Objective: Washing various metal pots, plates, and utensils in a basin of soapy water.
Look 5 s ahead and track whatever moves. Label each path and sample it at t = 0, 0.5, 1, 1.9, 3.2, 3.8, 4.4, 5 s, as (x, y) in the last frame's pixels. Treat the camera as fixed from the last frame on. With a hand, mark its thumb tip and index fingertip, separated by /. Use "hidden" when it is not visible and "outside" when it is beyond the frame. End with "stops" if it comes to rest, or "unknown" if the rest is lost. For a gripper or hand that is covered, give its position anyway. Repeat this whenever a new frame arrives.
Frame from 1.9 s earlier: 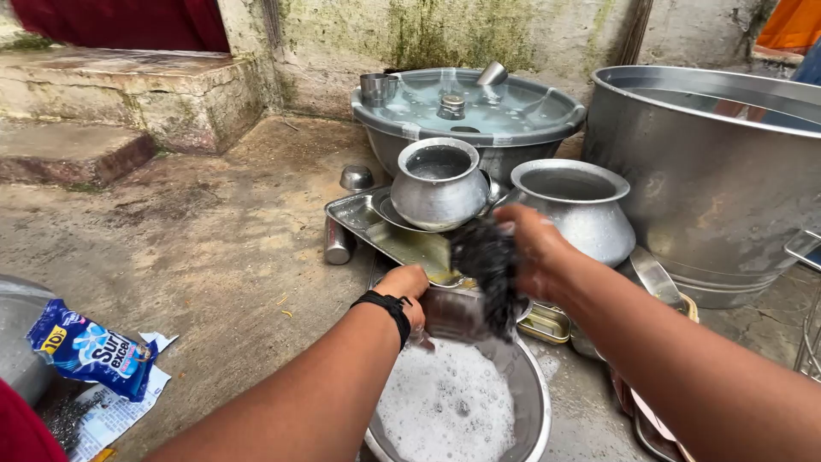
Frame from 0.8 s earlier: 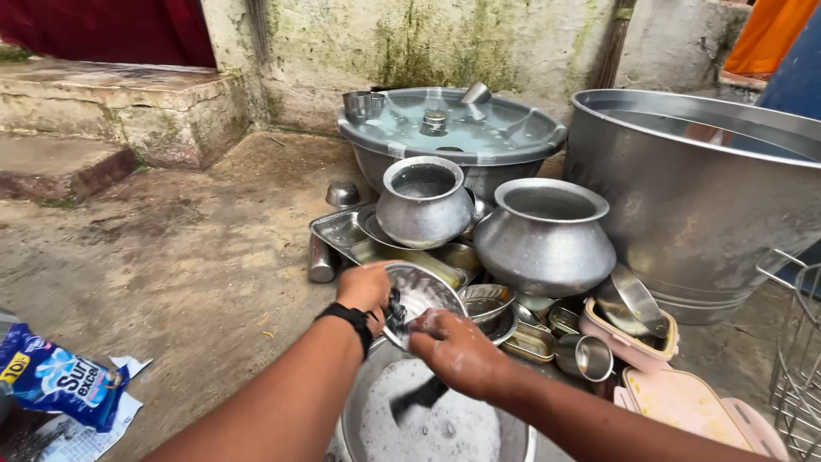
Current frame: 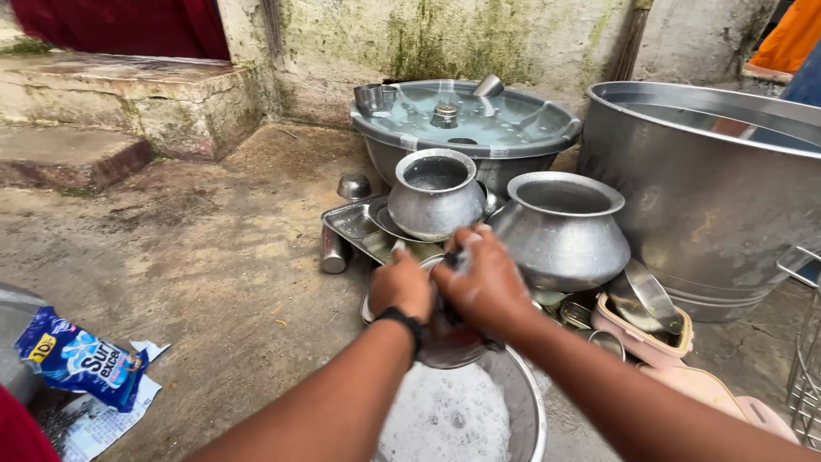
small steel bowl: (443, 321) (494, 318) (476, 302) (477, 281) (458, 170) (458, 123) hidden hidden
black scrubber: (459, 276) (498, 260) (489, 255) (516, 275) (449, 387) stops
left hand: (398, 245)/(405, 278) (463, 235)/(464, 269) (434, 231)/(439, 261) (398, 277)/(419, 282) (418, 174)/(431, 172) (428, 106)/(444, 118) (329, 257)/(329, 262) (356, 270)/(334, 267)
right hand: (434, 270)/(454, 251) (482, 227)/(505, 262) (493, 220)/(535, 242) (527, 225)/(510, 242) (506, 183)/(495, 181) (469, 127)/(461, 130) (365, 250)/(363, 252) (351, 288)/(353, 283)

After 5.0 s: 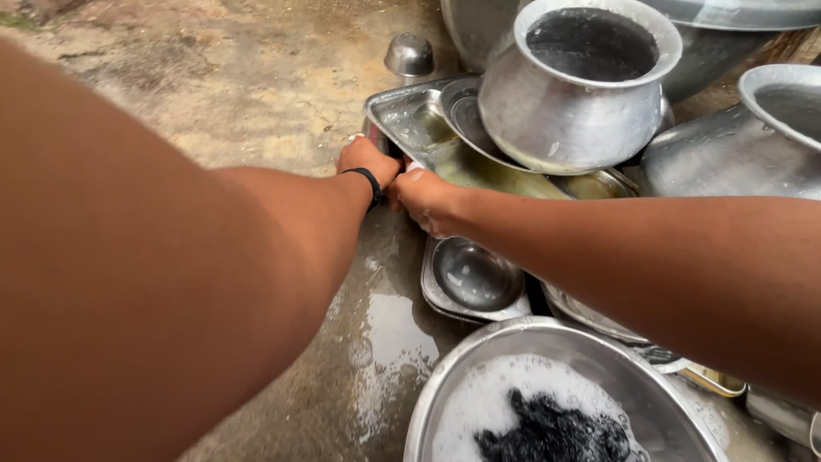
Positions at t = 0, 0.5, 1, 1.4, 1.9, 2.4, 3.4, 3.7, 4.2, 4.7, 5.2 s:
black scrubber: (558, 434) (558, 434) (558, 434) (558, 434) (560, 396) (739, 370) (642, 313) (670, 447) (651, 451) (702, 459) (794, 399)
tall steel tumbler: (378, 141) (366, 160) (466, 196) (606, 292) (587, 384) (587, 328) (671, 359) outside outside (789, 397) (796, 376)
left hand: (403, 161)/(371, 152) (376, 179)/(361, 179) (408, 231)/(414, 203) (495, 205)/(516, 224) (536, 286)/(502, 291) (512, 250)/(527, 281) (600, 263)/(546, 282) (663, 221)/(682, 242) (698, 200)/(692, 218) (718, 269)/(690, 273) (756, 283)/(730, 307)
right hand: (393, 190)/(395, 179) (390, 193)/(397, 151) (470, 178)/(478, 159) (627, 314)/(645, 224) (619, 449)/(594, 384) (721, 317)/(666, 300) (561, 377)/(550, 363) (557, 327)/(541, 319) (642, 217)/(600, 226) (655, 226)/(624, 231) (651, 244)/(631, 243)

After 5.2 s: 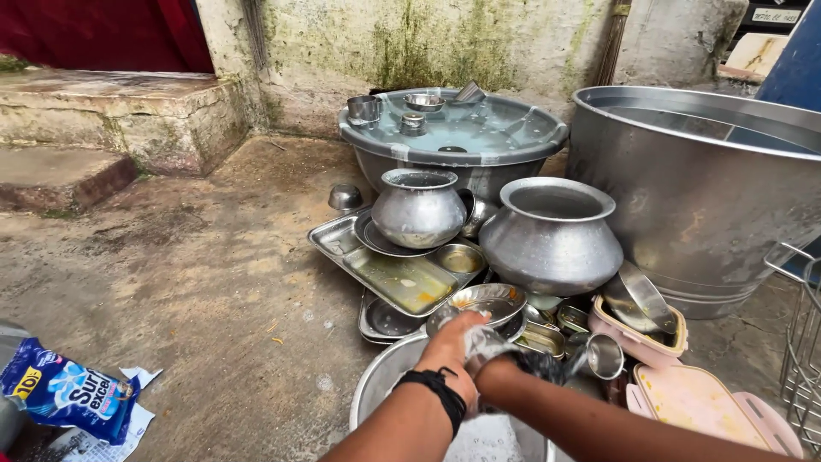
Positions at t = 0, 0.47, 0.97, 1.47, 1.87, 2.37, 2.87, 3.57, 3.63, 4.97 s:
black scrubber: (532, 368) (484, 385) (467, 374) (452, 452) (481, 419) (461, 394) (478, 353) (428, 304) (427, 301) (467, 284)
tall steel tumbler: (468, 338) (446, 318) (422, 289) (448, 389) (439, 431) (454, 453) (483, 385) (445, 337) (444, 337) (458, 322)
left hand: (485, 312)/(491, 329) (459, 286)/(470, 297) (431, 267)/(412, 264) (448, 423)/(463, 372) (442, 387)/(427, 380) (422, 424)/(416, 412) (467, 307)/(476, 290) (352, 282)/(379, 298) (347, 296)/(377, 308) (418, 231)/(428, 243)
right hand: (466, 309)/(455, 310) (448, 303)/(440, 301) (468, 332)/(456, 348) outside/(449, 423) (484, 444)/(480, 401) (469, 388)/(484, 388) (465, 375)/(453, 346) (422, 306)/(430, 314) (420, 307)/(422, 317) (451, 278)/(441, 299)

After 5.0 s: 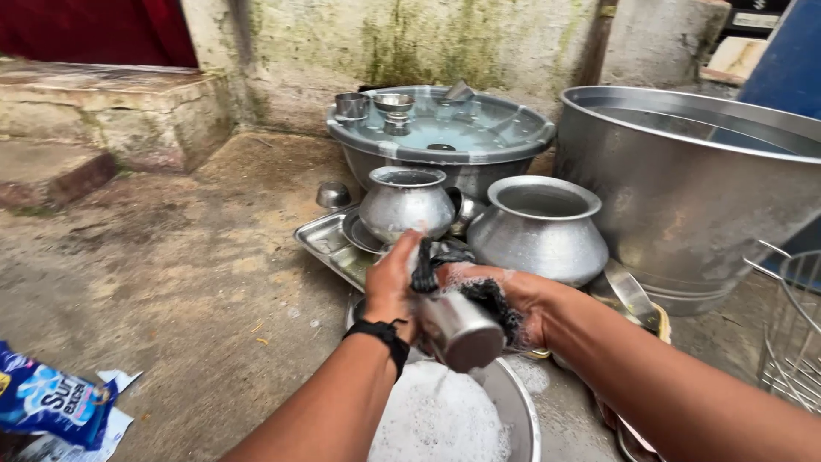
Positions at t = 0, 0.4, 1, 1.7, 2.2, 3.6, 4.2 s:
black scrubber: (464, 282) (455, 290) (470, 275) (455, 303) (428, 283) (434, 395) (434, 395)
tall steel tumbler: (454, 321) (452, 332) (450, 300) (454, 347) (420, 312) (454, 266) (458, 136)
left hand: (417, 228)/(426, 241) (414, 234)/(409, 261) (419, 222)/(430, 234) (452, 256)/(438, 273) (343, 267)/(370, 278) (453, 245)/(402, 249) (446, 126)/(449, 141)
right hand: (448, 276)/(438, 297) (433, 283)/(435, 307) (462, 247)/(433, 282) (437, 308)/(434, 315) (409, 281)/(425, 280) (471, 248)/(457, 270) (478, 138)/(466, 141)

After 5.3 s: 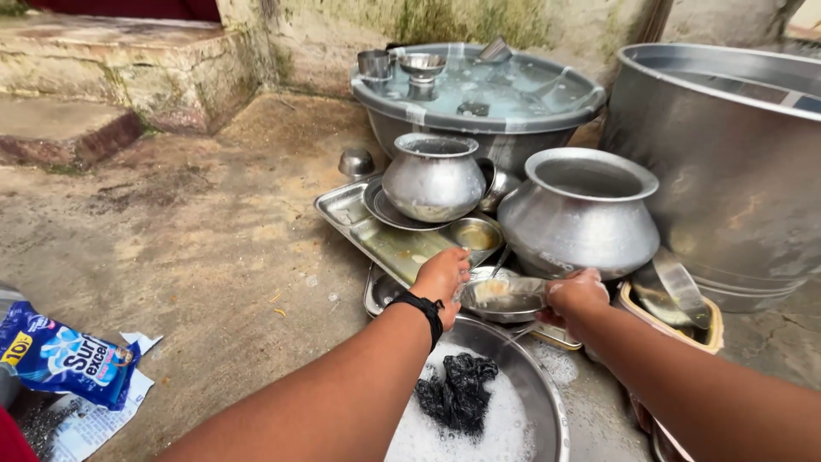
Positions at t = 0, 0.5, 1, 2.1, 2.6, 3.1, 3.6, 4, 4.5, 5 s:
black scrubber: (457, 391) (457, 391) (468, 434) (451, 325) (486, 300) (460, 321) (472, 281) (460, 307) (450, 312) (423, 325)
small fluted steel plate: (509, 296) (468, 299) (397, 326) (443, 331) (465, 325) (456, 363) (459, 276) (475, 308) (444, 308) (427, 290)
left hand: (468, 252)/(472, 262) (432, 302)/(436, 295) (378, 291)/(387, 275) (406, 265)/(409, 253) (425, 261)/(442, 247) (440, 295)/(458, 276) (422, 238)/(421, 215) (435, 247)/(434, 241) (411, 251)/(417, 235) (386, 245)/(390, 232)
right hand: (542, 288)/(568, 284) (527, 314)/(515, 314) (471, 449)/(459, 428) (462, 348)/(463, 301) (493, 313)/(502, 265) (494, 333)/(482, 265) (464, 306)/(484, 264) (460, 304)/(449, 267) (474, 324)/(442, 286) (425, 343)/(443, 308)

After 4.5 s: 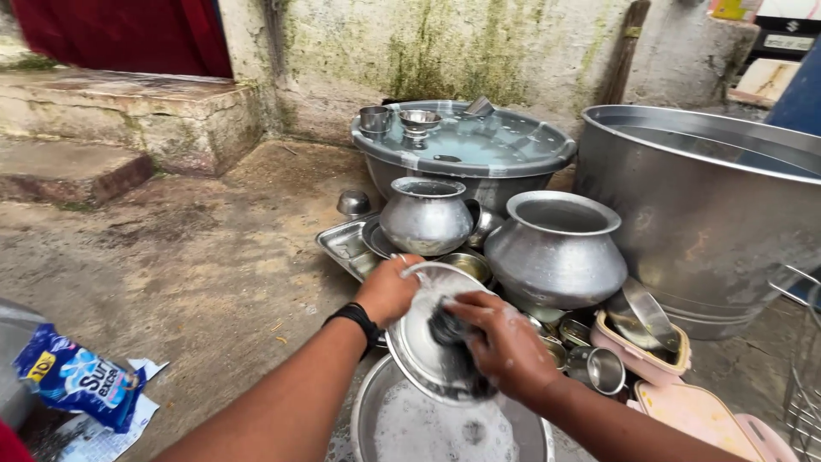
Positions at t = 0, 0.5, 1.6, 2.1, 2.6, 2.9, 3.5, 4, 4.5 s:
black scrubber: (452, 326) (429, 336) (479, 255) (511, 254) (513, 255) (507, 238) (482, 240) (531, 236) (520, 237)
small fluted steel plate: (445, 332) (430, 315) (482, 341) (487, 339) (492, 327) (502, 320) (469, 253) (490, 258) (512, 285)
left hand: (415, 278)/(420, 264) (394, 272)/(397, 261) (495, 313)/(501, 297) (509, 309)/(513, 300) (509, 300)/(510, 290) (516, 288)/(522, 273) (429, 201)/(465, 207) (439, 200)/(476, 205) (470, 215)/(463, 235)
right hand: (473, 338)/(444, 306) (431, 354)/(445, 325) (483, 248)/(507, 228) (510, 239)/(536, 242) (528, 222)/(548, 232) (527, 234)/(531, 223) (487, 237)/(506, 214) (544, 218)/(566, 227) (519, 213)/(531, 222)

